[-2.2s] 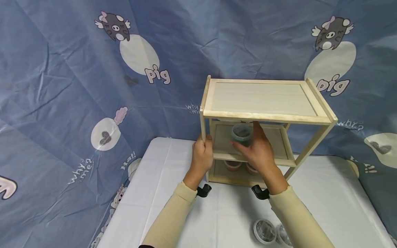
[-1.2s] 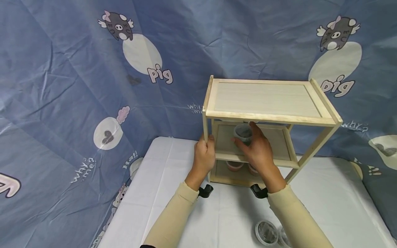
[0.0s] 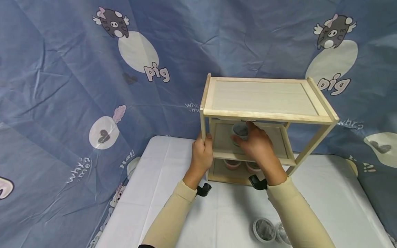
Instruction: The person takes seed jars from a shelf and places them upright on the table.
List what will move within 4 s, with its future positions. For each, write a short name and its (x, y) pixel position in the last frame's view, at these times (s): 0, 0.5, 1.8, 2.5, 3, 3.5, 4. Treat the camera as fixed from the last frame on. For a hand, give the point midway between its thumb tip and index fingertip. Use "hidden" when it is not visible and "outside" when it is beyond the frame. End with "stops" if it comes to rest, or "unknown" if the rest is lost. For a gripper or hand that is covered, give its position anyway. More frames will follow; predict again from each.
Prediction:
clear seed jar with gray seeds: (241, 132) (242, 132) (247, 163) (245, 188) (246, 195) (247, 202) (245, 210)
right hand: (236, 128) (237, 129) (239, 161) (236, 185) (238, 193) (238, 199) (236, 207)

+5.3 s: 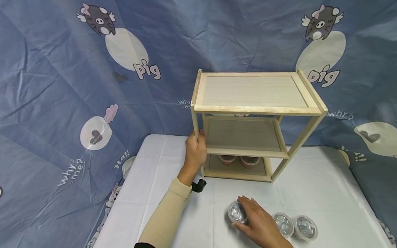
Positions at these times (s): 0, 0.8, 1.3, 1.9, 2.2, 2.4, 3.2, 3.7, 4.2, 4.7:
right hand: (231, 211) (231, 214) (232, 215) (232, 216) (232, 217) (232, 217) (234, 211) (240, 197) (246, 182) (248, 167)

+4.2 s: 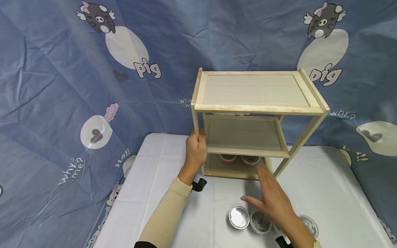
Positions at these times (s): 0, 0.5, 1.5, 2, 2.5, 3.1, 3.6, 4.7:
right hand: (246, 181) (248, 166) (242, 156) stops

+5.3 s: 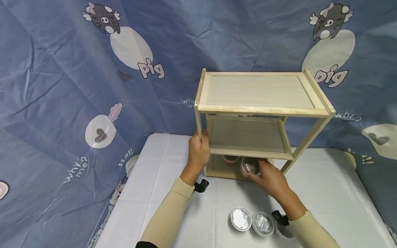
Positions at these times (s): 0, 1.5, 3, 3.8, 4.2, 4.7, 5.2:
clear seed jar with reddish-brown seeds: (251, 167) (222, 199) (217, 215) stops
right hand: (245, 163) (215, 200) (212, 215) (213, 217) (212, 217) (215, 206) (221, 193)

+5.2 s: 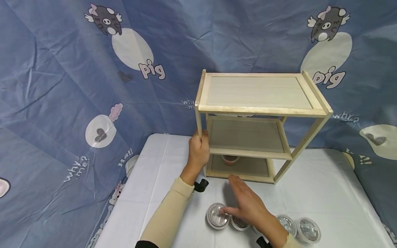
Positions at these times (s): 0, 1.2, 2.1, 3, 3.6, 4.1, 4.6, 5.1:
clear seed jar with reddish-brown seeds: (230, 159) (230, 159) (230, 159) (230, 159) (231, 159) (231, 160) (230, 165) (224, 173)
right hand: (221, 192) (226, 159) (225, 156) (224, 154) (225, 155) (228, 155) (227, 165) (220, 173)

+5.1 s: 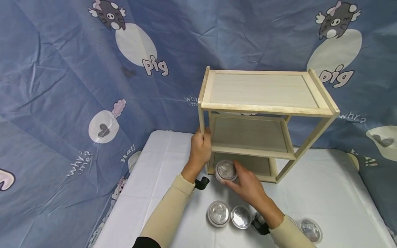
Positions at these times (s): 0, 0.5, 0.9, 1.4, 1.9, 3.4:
clear seed jar with reddish-brown seeds: (226, 172) (216, 177) (204, 190) (196, 201) (194, 208) (195, 211)
right hand: (222, 172) (212, 177) (200, 189) (192, 202) (190, 207) unknown

